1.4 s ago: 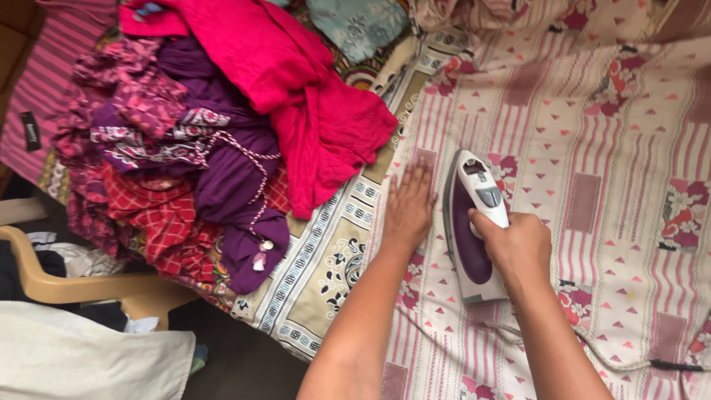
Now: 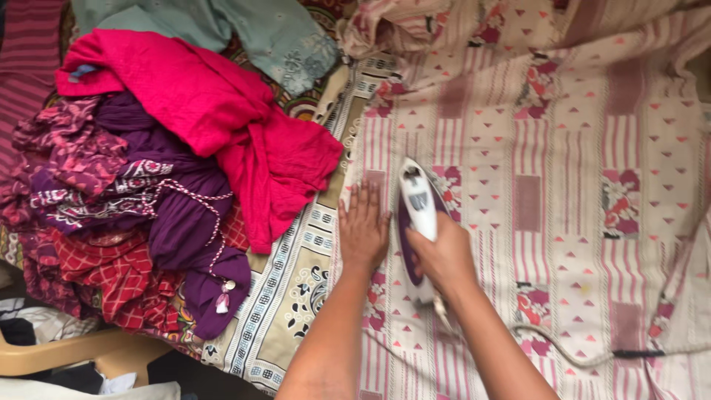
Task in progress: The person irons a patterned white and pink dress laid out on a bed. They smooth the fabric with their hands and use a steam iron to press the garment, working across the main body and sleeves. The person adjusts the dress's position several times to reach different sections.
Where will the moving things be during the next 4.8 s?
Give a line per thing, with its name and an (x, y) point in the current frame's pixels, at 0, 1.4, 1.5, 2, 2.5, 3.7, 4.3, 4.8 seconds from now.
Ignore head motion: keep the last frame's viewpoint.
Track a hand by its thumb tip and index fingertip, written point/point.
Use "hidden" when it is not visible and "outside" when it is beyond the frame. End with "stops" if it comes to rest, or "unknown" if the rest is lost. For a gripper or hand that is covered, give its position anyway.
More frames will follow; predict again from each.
white and purple steam iron: (424, 231) outside (687, 213) (627, 297) outside (628, 324) outside (560, 311)
left hand: (388, 212)/(372, 182) outside/(572, 389) outside/(542, 393) (500, 221)/(522, 203) (509, 254)/(515, 220) (517, 266)/(504, 230) (523, 265)/(510, 227) (483, 244)/(478, 209)
right hand: (411, 232)/(418, 232) outside outside (640, 300)/(634, 287) outside (636, 309)/(649, 327) outside (558, 308)/(576, 317)

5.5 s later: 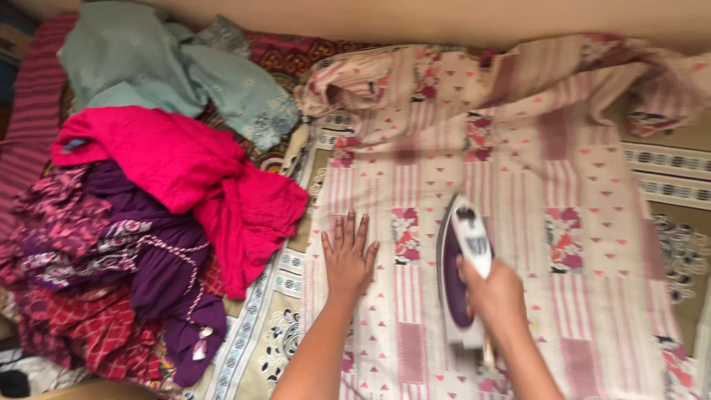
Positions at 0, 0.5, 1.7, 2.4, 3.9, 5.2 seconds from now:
white and purple steam iron: (467, 270) (449, 239) (512, 227) (392, 202) (422, 219) (503, 209)
left hand: (376, 242)/(364, 214) (348, 245)/(331, 220) (342, 253)/(318, 232) (357, 255)/(322, 243) (362, 188)/(352, 162) (414, 208)/(406, 175)
right hand: (458, 256)/(466, 278) (440, 226)/(453, 246) (503, 229)/(527, 233) (374, 203)/(390, 190) (407, 203)/(429, 205) (500, 196)/(524, 201)

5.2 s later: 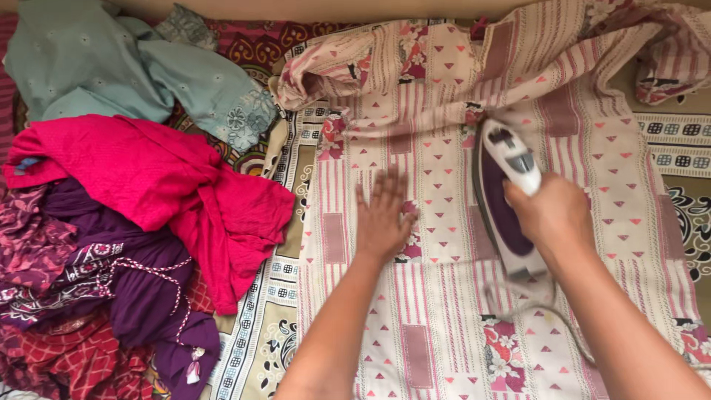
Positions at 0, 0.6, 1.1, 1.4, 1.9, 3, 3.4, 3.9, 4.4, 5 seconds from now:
white and purple steam iron: (511, 198) outside outside stops
white and pink patterned dress: (489, 256) (489, 256) (489, 256) (490, 251) (488, 271) (501, 233) (499, 223) (497, 227) (499, 220) (483, 204)
left hand: (413, 205)/(401, 168) (402, 212)/(388, 178) (341, 212)/(307, 196) (323, 217)/(288, 215) (322, 301)/(316, 294) (407, 85)/(381, 64) (403, 71)/(402, 64) (354, 75)/(348, 55) (271, 89)/(262, 84) (309, 83)/(311, 71)
right hand: (508, 186)/(535, 189) outside (640, 162)/(702, 122) (614, 190)/(655, 169) (656, 263)/(651, 263) (566, 64)/(594, 49) (574, 56)/(573, 37) (542, 68)/(539, 57) (399, 171)/(399, 131) (388, 107)/(410, 42)

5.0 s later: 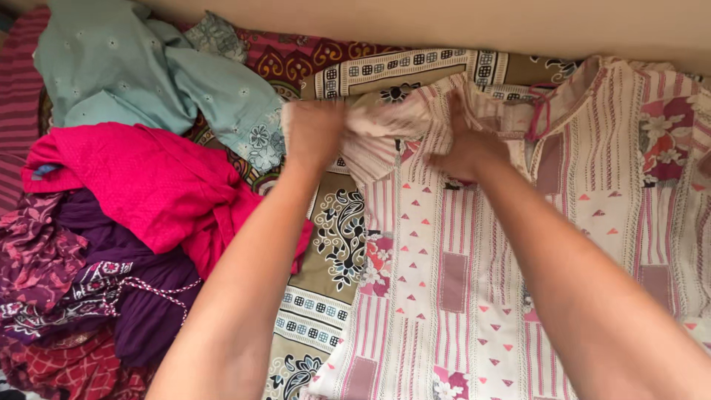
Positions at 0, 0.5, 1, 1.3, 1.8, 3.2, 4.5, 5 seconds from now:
white and pink patterned dress: (522, 306) (543, 332) (569, 362) (568, 364) (557, 352) (536, 346) (545, 326) (545, 326)
left hand: (336, 119)/(340, 105) (424, 270)/(421, 242) (424, 258)/(412, 232) (710, 278)/outside outside outside (516, 302)/(496, 260) (519, 297)/(500, 255)
right hand: (423, 162)/(459, 90) (492, 329)/(490, 291) outside outside outside outside outside outside

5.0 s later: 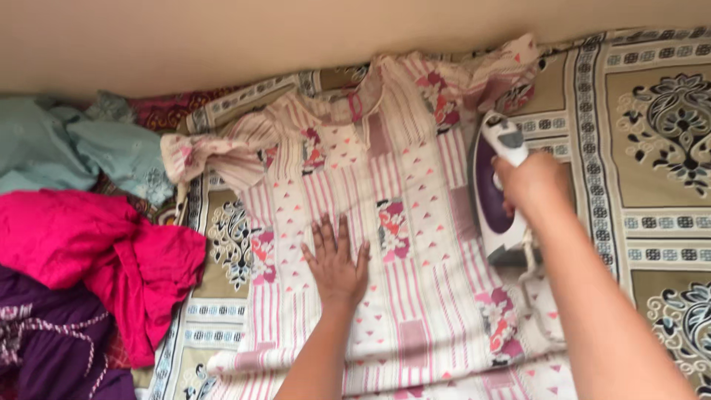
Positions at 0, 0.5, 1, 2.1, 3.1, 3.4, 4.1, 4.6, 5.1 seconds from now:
white and purple steam iron: (500, 189) (509, 197) (518, 192) (457, 230) (363, 242) (349, 202) (356, 199) (345, 214) (298, 269)
left hand: (365, 244)/(339, 215) (369, 242)/(345, 215) (367, 235)/(343, 208) (362, 246)/(344, 211) (316, 203)/(295, 173) (313, 157)/(287, 130) (273, 111)/(273, 100) (264, 194)/(241, 181) (260, 191)/(250, 193)
right hand: (496, 164)/(510, 186) (498, 160)/(509, 184) (499, 144)/(514, 164) (448, 212)/(466, 215) (358, 233)/(378, 245) (332, 173)/(351, 190) (339, 179)/(363, 192) (320, 182)/(340, 198) (305, 257)/(313, 260)

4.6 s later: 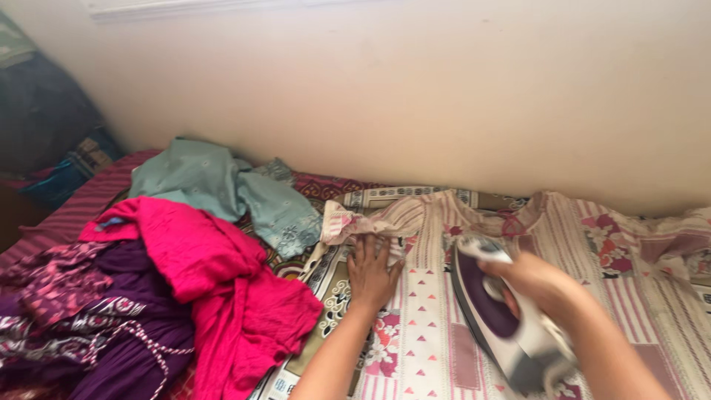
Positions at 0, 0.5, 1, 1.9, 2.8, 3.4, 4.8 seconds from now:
white and purple steam iron: (509, 313) (432, 359) (406, 356) outside (486, 369) outside (500, 398)
left hand: (401, 261)/(385, 238) (384, 260)/(369, 259) (376, 240)/(369, 238) (362, 232)/(363, 227) (395, 285)/(380, 258) (401, 282)/(385, 255) (376, 306)/(365, 315)
right hand: (483, 267)/(502, 294) (447, 346)/(448, 357) (398, 315)/(401, 332) (407, 369)/(421, 392) (471, 313)/(489, 351) (699, 381)/outside outside/(505, 385)

